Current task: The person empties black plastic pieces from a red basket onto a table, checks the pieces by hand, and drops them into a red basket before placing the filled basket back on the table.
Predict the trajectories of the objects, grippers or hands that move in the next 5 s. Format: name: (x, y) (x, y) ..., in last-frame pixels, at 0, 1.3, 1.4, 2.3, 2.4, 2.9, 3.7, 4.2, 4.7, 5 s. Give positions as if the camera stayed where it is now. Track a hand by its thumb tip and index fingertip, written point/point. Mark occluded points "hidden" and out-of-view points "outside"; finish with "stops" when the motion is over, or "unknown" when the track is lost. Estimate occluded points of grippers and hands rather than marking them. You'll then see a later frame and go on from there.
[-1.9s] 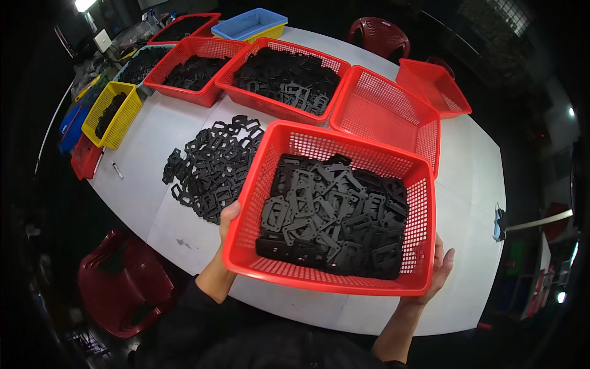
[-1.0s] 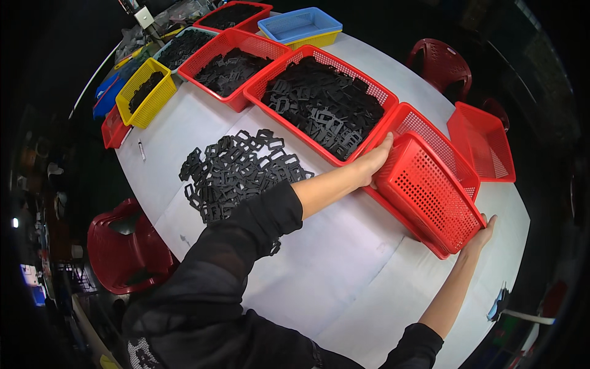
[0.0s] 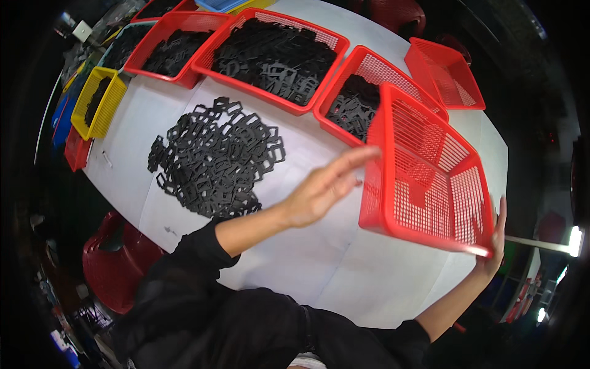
red plastic basket: (429, 175) (404, 236) stops
heap of black plastic pieces: (217, 159) (227, 170) (231, 169) (259, 187) (261, 189) (267, 192) (287, 197) (294, 205) (289, 213) (289, 213)
left hand: (353, 177)/(371, 149) (181, 163)/(174, 152) (188, 168)/(181, 157) (214, 188)/(206, 170) (202, 142)/(197, 128) (232, 134)/(231, 120) (251, 148)/(247, 136) (249, 148)/(249, 142) (233, 118)/(230, 113) (189, 101)/(186, 95)
right hand: (495, 235)/(499, 196) (179, 154)/(174, 146) (185, 160)/(180, 152) (226, 168)/(221, 156) (218, 130)/(215, 117) (238, 134)/(236, 121) (257, 151)/(259, 136) (255, 175)/(253, 154) (263, 283)/(263, 280) (247, 272)/(242, 263)

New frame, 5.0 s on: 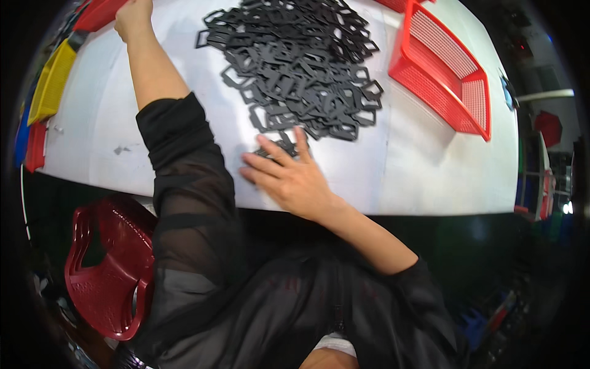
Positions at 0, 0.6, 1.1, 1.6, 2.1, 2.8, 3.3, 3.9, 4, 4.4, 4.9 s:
red plastic basket: (444, 74) (450, 70) (284, 198) (244, 259) (283, 236) (304, 244) stops
black plastic frame: hidden (325, 155) (325, 155) (325, 155) (325, 155) (325, 155) (331, 193) (348, 196) stops
black plastic frame: hidden hidden hidden hidden hidden (307, 146) (308, 176) (314, 192) stops
black plastic frame: hidden (282, 157) (282, 157) (282, 157) (282, 157) (282, 157) (282, 157) (284, 159) (287, 161) (284, 177) (284, 177)
black plastic frame: hidden hidden hidden hidden hidden hidden (299, 137) (299, 137) (299, 137) (299, 137) (320, 153)
black plastic frame: hidden hidden hidden hidden hidden hidden (276, 121) (276, 121) (276, 121) (278, 122) (285, 145)
left hand: outside/(138, 0) (179, 70)/(175, 52) (167, 261)/(133, 223) (184, 274)/(178, 245) (224, 248)/(226, 224) (278, 191)/(285, 169) (304, 183)/(310, 161) (275, 167)/(284, 145) (277, 167)/(285, 150) (272, 134)/(277, 116) (273, 142)/(277, 131)
right hand: (265, 183)/(250, 169) (442, 102)/(444, 87) (297, 334)/(280, 328) (302, 260)/(306, 246) (345, 223)/(338, 216) (341, 178)/(344, 152) (332, 217)/(332, 194) (352, 141)/(354, 132) (360, 145)/(363, 139) (305, 149)/(314, 133) (337, 146)/(337, 142)

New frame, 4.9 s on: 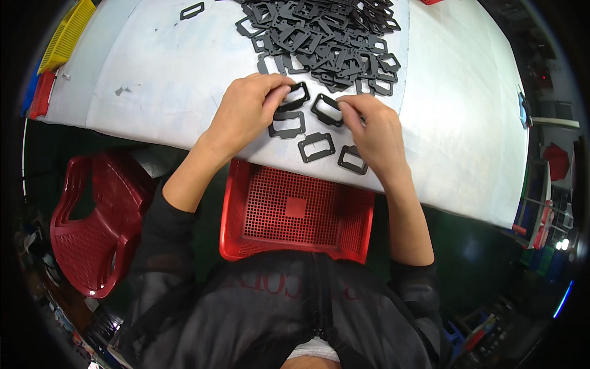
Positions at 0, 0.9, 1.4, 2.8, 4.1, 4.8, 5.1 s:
black plastic frame: hidden hidden (312, 98) (328, 94) hidden hidden hidden
black plastic frame: hidden hidden hidden hidden (369, 82) (370, 126) (369, 139)
left hand: (280, 90)/(287, 80) (319, 75)/(327, 58) (291, 122)/(298, 107) (312, 97)/(324, 84) (308, 153)/(317, 137) (320, 107)/(320, 89) (328, 94)/(327, 73)
right hand: (347, 106)/(348, 103) (344, 91)/(348, 73) (381, 138)/(384, 130) (363, 148)/(366, 133) (344, 179)/(345, 168) (357, 129)/(376, 111) (360, 137)/(380, 116)

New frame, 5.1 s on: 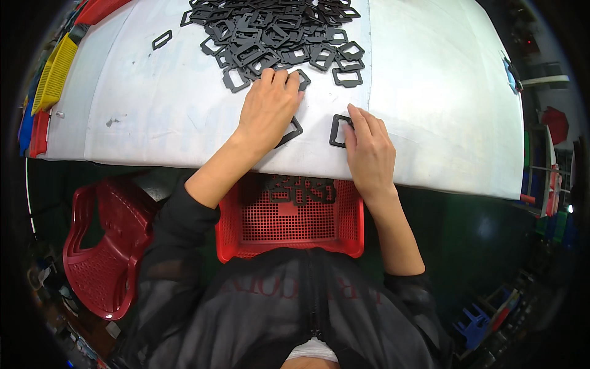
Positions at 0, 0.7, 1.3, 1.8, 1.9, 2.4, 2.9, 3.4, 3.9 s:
black plastic frame: (341, 131) (334, 150) (334, 150) (334, 150) (334, 150) hidden hidden hidden hidden
black plastic frame: (297, 80) (286, 149) (286, 149) (286, 149) (286, 149) hidden hidden hidden hidden
black plastic frame: (348, 77) (349, 77) (355, 131) (355, 131) (355, 131) hidden hidden hidden hidden
black plastic frame: hidden hidden hidden (324, 88) (317, 90) (305, 155) (300, 164) (307, 162) hidden
black plastic frame: hidden hidden (351, 52) (366, 90) (365, 98) hidden hidden hidden hidden
black plastic frame: hidden hidden hidden hidden hidden hidden hidden (351, 116) (356, 135)
left hand: (299, 95)/(294, 75) (322, 68)/(323, 52) (324, 87)/(328, 75) (312, 85)/(308, 80) (306, 86)/(305, 77) (282, 167)/(289, 160) (272, 113)/(277, 85) (297, 176)/(294, 162) (331, 152)/(330, 106)
right hand: (336, 131)/(353, 107) (350, 98)/(350, 86) (366, 91)/(361, 82) (373, 83)/(375, 80) (364, 94)/(367, 89) (331, 170)/(328, 162) (307, 98)/(295, 79) (353, 124)/(349, 105) (365, 132)/(362, 124)

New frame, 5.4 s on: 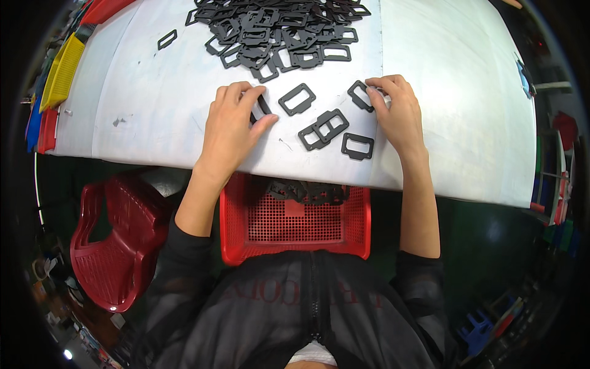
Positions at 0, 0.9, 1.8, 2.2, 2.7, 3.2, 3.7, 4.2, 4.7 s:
black plastic frame: hidden hidden (284, 116) (275, 115) (279, 122) (265, 137) stops
black plastic frame: hidden hidden (342, 110) (297, 138) (314, 145) (312, 151) stops
black plastic frame: hidden hidden (287, 94) (287, 94) (287, 94) (292, 93) (293, 100) (294, 110) (294, 110)
black plastic frame: hidden hidden hidden (352, 96) (352, 96) (355, 96) (358, 96) (378, 127) (378, 127)
black plastic frame: hidden hidden hidden hidden (348, 113) (351, 115) (353, 116) (338, 109) (324, 103)
left hand: (264, 113)/(260, 93) (292, 154)/(296, 144) (288, 141)/(285, 115) (261, 122)/(274, 97) (270, 128)/(277, 110) (247, 110)/(252, 93) (330, 123)/(336, 108) (350, 129)/(352, 107) (323, 84)/(322, 66)
right hand: (371, 90)/(370, 85) (335, 169)/(333, 153) (336, 124)/(334, 100) (282, 136)/(293, 107) (328, 146)/(320, 124) (298, 104)/(308, 90) (360, 103)/(370, 93) (372, 96)/(387, 83) (373, 85)/(382, 75)

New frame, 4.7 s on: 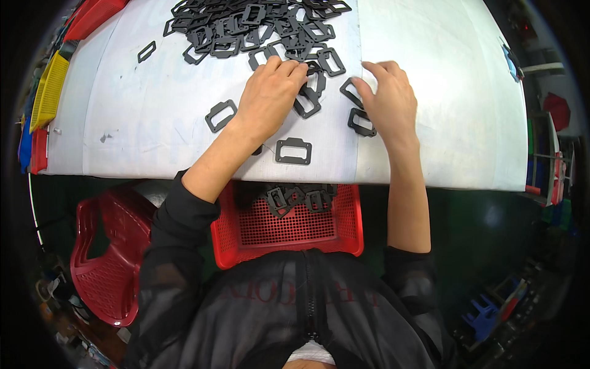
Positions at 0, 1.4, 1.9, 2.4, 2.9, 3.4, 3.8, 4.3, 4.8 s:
black plastic frame: (293, 151) (293, 151) (293, 176) hidden hidden hidden hidden hidden hidden
black plastic frame: (306, 102) (306, 102) (309, 148) hidden hidden hidden hidden hidden hidden
black plastic frame: hidden (348, 69) (326, 100) (309, 173) stops
black plastic frame: hidden hidden hidden hidden (260, 111) (255, 142) stops
black plastic frame: hidden hidden hidden hidden (261, 82) (268, 75) (242, 104) (231, 112) hidden
black plastic frame: hidden hidden hidden hidden hidden hidden (321, 115) (335, 121) (342, 146)
black plastic frame: hidden hidden hidden hidden hidden hidden (292, 113) (295, 113) (295, 84)
left hand: (303, 84)/(302, 66) (281, 62)/(279, 56) (278, 157)/(279, 123) (269, 57)/(262, 37) (260, 128)/(263, 108) (272, 81)/(264, 64) (242, 99)/(242, 92) (297, 129)/(286, 99) (293, 95)/(291, 88)
right hand: (355, 81)/(363, 69) (361, 110)/(364, 98) (299, 147)/(311, 108) (317, 32)/(323, 19) (311, 132)/(309, 93) (309, 120)/(309, 104) (306, 121)/(308, 104) (330, 137)/(334, 107) (341, 117)/(356, 93)

